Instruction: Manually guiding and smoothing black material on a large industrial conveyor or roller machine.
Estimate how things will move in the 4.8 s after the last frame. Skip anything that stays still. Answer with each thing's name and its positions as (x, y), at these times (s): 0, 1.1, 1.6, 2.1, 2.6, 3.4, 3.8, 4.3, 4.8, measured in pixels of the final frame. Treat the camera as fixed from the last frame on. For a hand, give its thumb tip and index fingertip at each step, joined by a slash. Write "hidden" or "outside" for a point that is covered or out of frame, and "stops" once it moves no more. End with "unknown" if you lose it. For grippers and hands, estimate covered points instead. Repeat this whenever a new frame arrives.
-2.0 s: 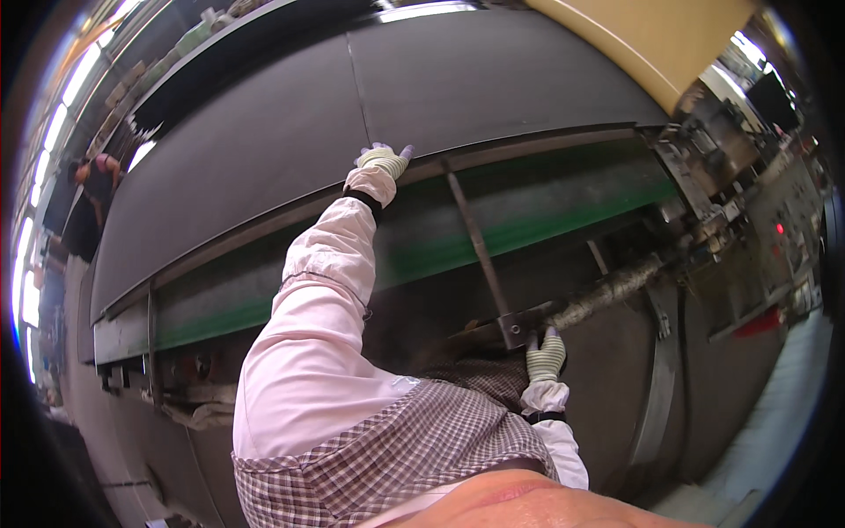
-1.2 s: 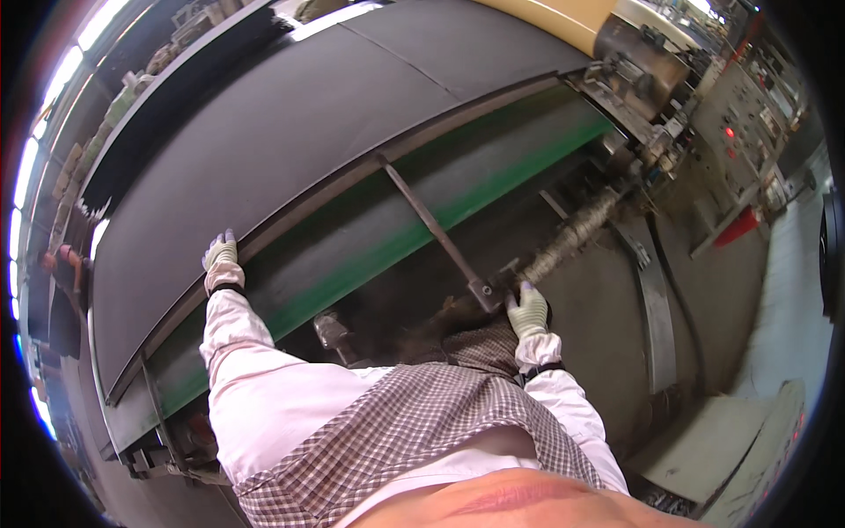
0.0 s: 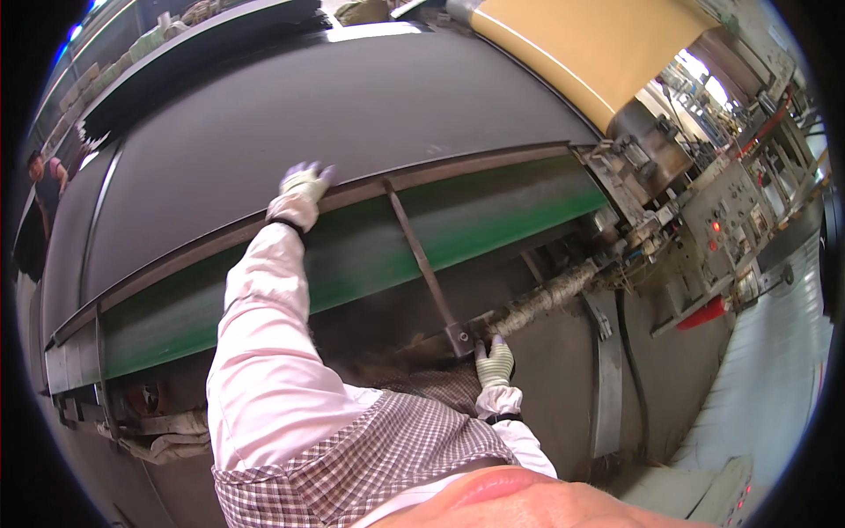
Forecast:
large black sheet: (343, 112) (309, 136) (394, 106) (465, 106) (508, 100) hidden hidden hidden hidden
large black sheet: (73, 238) (100, 231) (142, 194) (225, 149) (279, 125) (395, 102) (356, 123) (235, 152) (270, 149)
left hand: (329, 176)/(316, 167) (201, 224)/(180, 218) (278, 195)/(261, 186) (370, 164)/(353, 158) (218, 205)/(202, 206) (374, 172)/(348, 168) (338, 172)/(322, 161) (276, 195)/(266, 201) (215, 220)/(194, 211)
right hand: (480, 342)/(487, 341) (490, 345)/(505, 337) (482, 344)/(494, 340) (472, 342)/(481, 341) (476, 341)/(483, 341) (471, 341)/(480, 338) (477, 342)/(484, 340) (488, 342)/(505, 334) (497, 344)/(510, 333)

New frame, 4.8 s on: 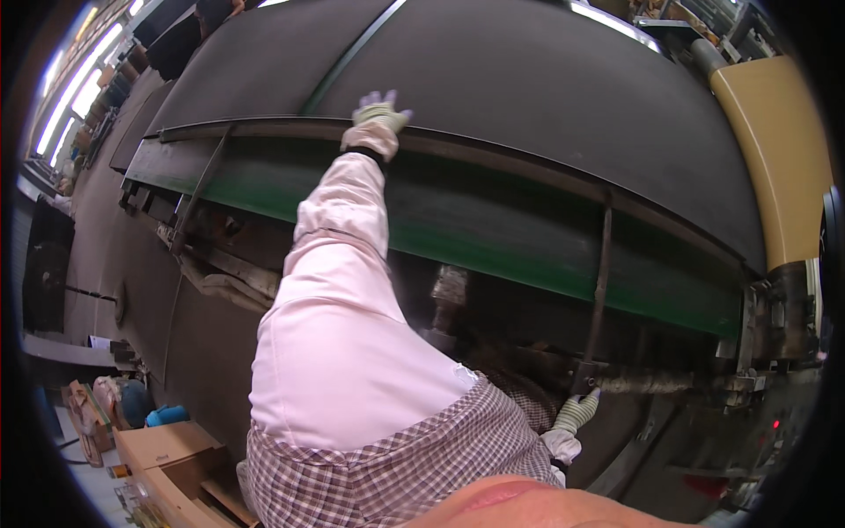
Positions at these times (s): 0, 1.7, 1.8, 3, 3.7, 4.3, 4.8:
large black sheet: (554, 99) (732, 214) (732, 214) hidden hidden hidden hidden
large black sheet: (264, 63) (488, 62) (501, 70) (555, 92) (547, 109) (592, 119) (656, 155)
large black sheet: hidden hidden hidden (263, 47) (263, 47) (323, 51) (484, 76)
left hand: (412, 115)/(392, 94) (401, 123)/(399, 111) (424, 124)/(416, 113) (437, 117)/(440, 104) (544, 151)/(533, 140) (405, 109)/(368, 83) (517, 132)/(516, 114)
right hand: (581, 388)/(596, 386) (571, 379)/(578, 381) (572, 379)/(578, 381) (572, 379)/(579, 381) (575, 385)/(589, 386) (575, 386)/(588, 388) (570, 380)/(579, 381)

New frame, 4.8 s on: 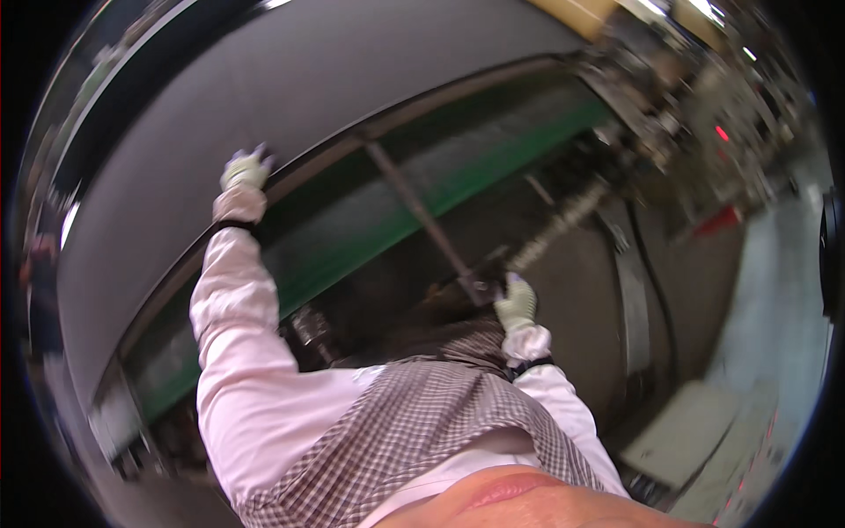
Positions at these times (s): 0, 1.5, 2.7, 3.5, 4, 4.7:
large black sheet: (139, 218) (279, 109) (260, 138) (350, 88) (369, 61) (369, 61)
large black sheet: hidden hidden (77, 311) (132, 248) (146, 203) (214, 133)
left hand: (271, 159)/(261, 145) (228, 174)/(214, 173) (213, 197)/(201, 203) (250, 168)/(233, 160) (223, 182)/(210, 186) (211, 201)/(199, 207)
right hand: (495, 283)/(504, 276) (757, 413)/(764, 408) (752, 394)/(767, 373) (741, 384)/(759, 357) (729, 364)/(746, 334) (488, 291)/(498, 286)

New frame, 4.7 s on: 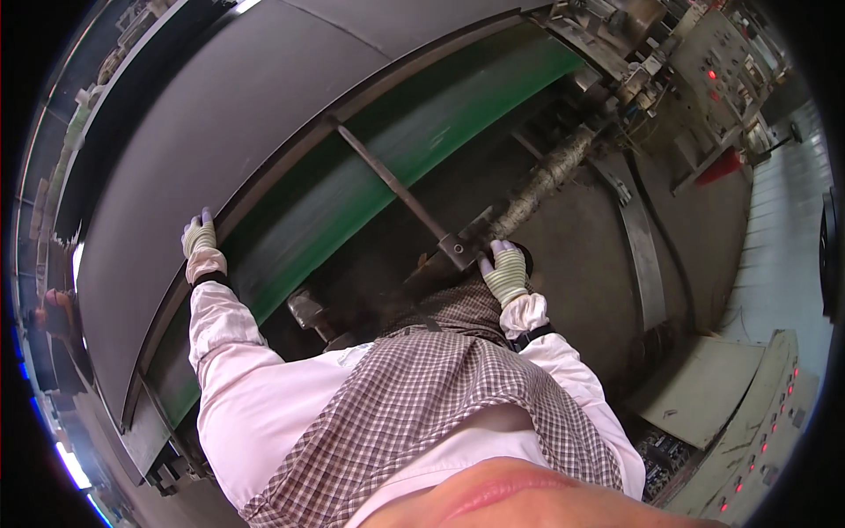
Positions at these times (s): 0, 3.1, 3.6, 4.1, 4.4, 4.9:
large black sheet: (198, 145) outside outside outside outside hidden
large black sheet: hidden (278, 222) (278, 222) (278, 222) (222, 107) (257, 88)
left hand: (205, 209)/(195, 216) outside outside (92, 230)/(77, 185) (228, 184)/(210, 189) (228, 192)/(217, 194)

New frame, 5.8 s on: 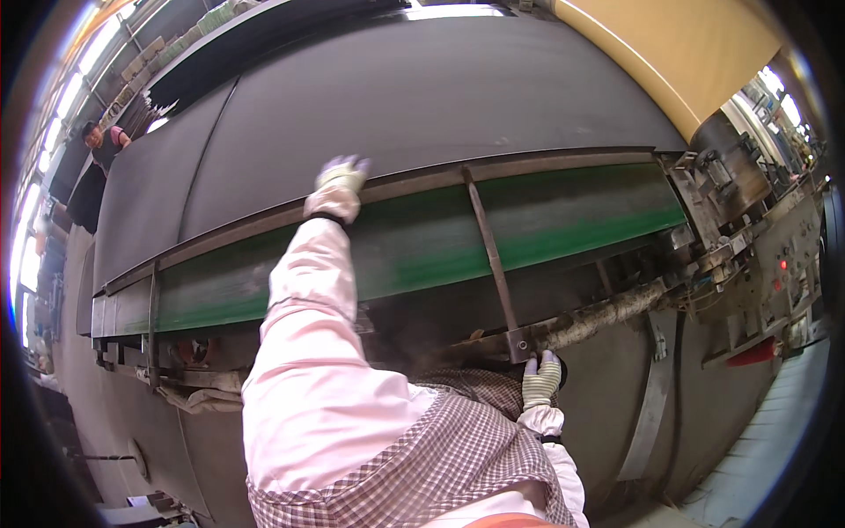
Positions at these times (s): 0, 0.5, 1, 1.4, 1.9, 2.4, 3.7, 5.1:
large black sheet: (416, 99) (441, 98) (477, 106) (510, 104) hidden hidden hidden hidden
large black sheet: (148, 191) (148, 191) (206, 174) (332, 132) (313, 119) (373, 123) (438, 120) (491, 135)
large black sheet: hidden hidden hidden hidden hidden hidden (147, 194) (234, 163)
left hand: (366, 165)/(353, 157) (322, 175)/(309, 167) (350, 172)/(335, 162) (437, 151)/(417, 145) (286, 182)/(272, 179) (318, 172)/(304, 169) (347, 164)/(331, 157) (393, 161)/(372, 155)

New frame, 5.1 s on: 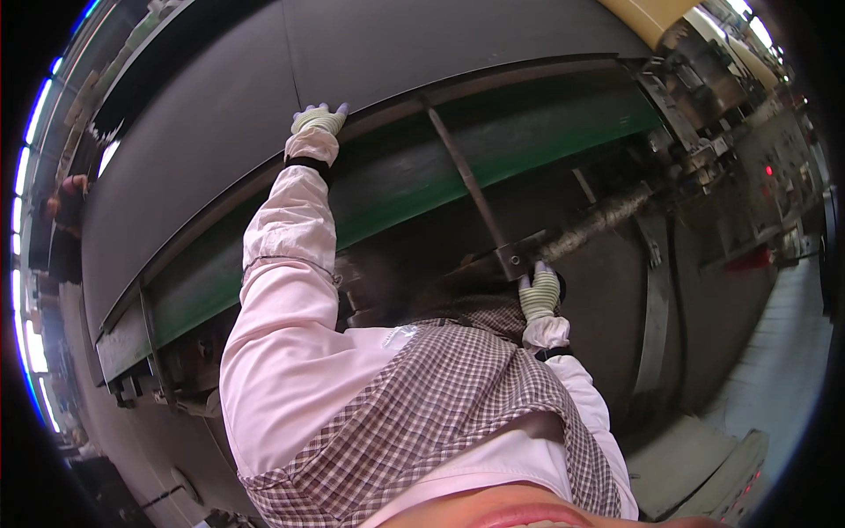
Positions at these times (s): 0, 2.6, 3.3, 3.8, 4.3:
large black sheet: (185, 152) (287, 89) (373, 62) (359, 68) (429, 47)
large black sheet: hidden (106, 238) (143, 194) (180, 154) (232, 111)
left hand: (346, 107)/(324, 107) (315, 117)/(301, 125) (245, 152)/(223, 153) (285, 138)/(269, 126) (377, 90)/(361, 76)
right hand: (524, 273)/(535, 264) (532, 270)/(546, 258) (707, 248)/(707, 225) unknown

